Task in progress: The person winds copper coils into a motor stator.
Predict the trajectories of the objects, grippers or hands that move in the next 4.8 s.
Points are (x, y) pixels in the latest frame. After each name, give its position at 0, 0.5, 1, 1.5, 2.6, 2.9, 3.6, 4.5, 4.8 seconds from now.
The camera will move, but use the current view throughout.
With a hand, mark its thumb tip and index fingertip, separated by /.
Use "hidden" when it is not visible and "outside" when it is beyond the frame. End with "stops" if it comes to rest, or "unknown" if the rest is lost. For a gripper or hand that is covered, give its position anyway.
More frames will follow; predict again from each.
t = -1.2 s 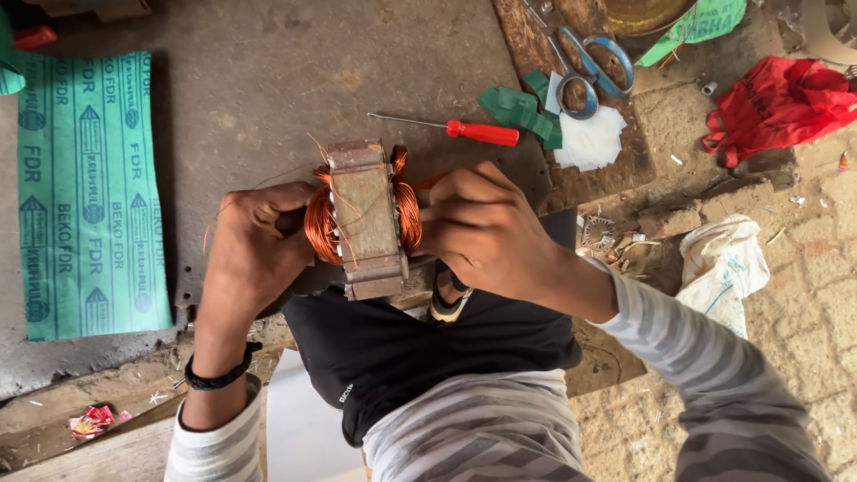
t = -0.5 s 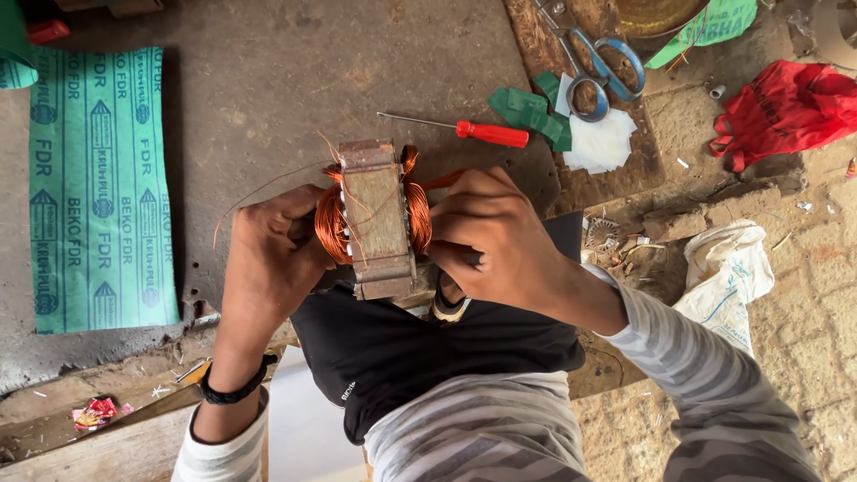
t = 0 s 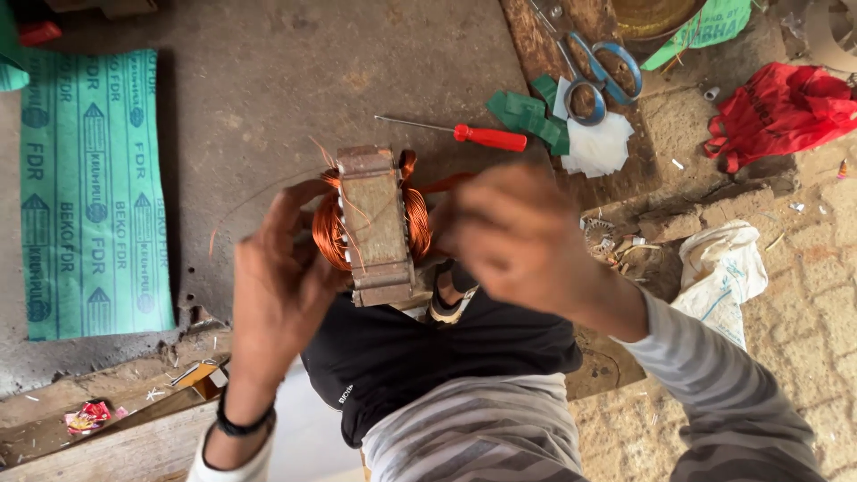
loose copper wire coil: (453, 182) (476, 221) (478, 212) (478, 217) (478, 217) (485, 210) (481, 209) (435, 202) (431, 186)
dark green insulation paper scraps: (528, 115) (528, 115) (528, 115) (491, 106) (528, 116) stops
left hand: (325, 249)/(329, 192) (330, 262)/(329, 258) (327, 267)/(330, 263) (330, 267)/(331, 265) (337, 266)/(335, 264) (336, 271)/(339, 260) (332, 272)/(333, 264) (327, 261)/(338, 250) (306, 257)/(302, 289)
right hand: (448, 248)/(437, 234) (431, 170)/(443, 205) (458, 160)/(474, 199) (500, 147)/(485, 152) (499, 204)/(489, 162) (516, 243)/(480, 198) (471, 225)/(466, 235) (422, 281)/(429, 251) (430, 283)/(423, 246)

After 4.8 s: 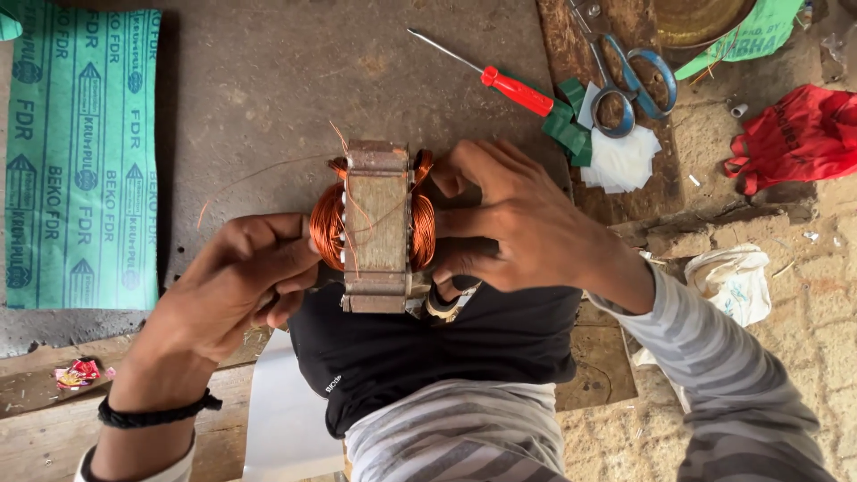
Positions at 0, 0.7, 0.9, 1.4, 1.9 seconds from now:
left hand: (310, 247)/(303, 279) (330, 248)/(322, 249) (342, 248)/(366, 231) (361, 298)/(356, 229) (305, 260)/(326, 240)
right hand: (436, 287)/(433, 247) (443, 255)/(436, 246) (444, 256)/(440, 253) (427, 268)/(430, 253) (407, 275)/(415, 254)

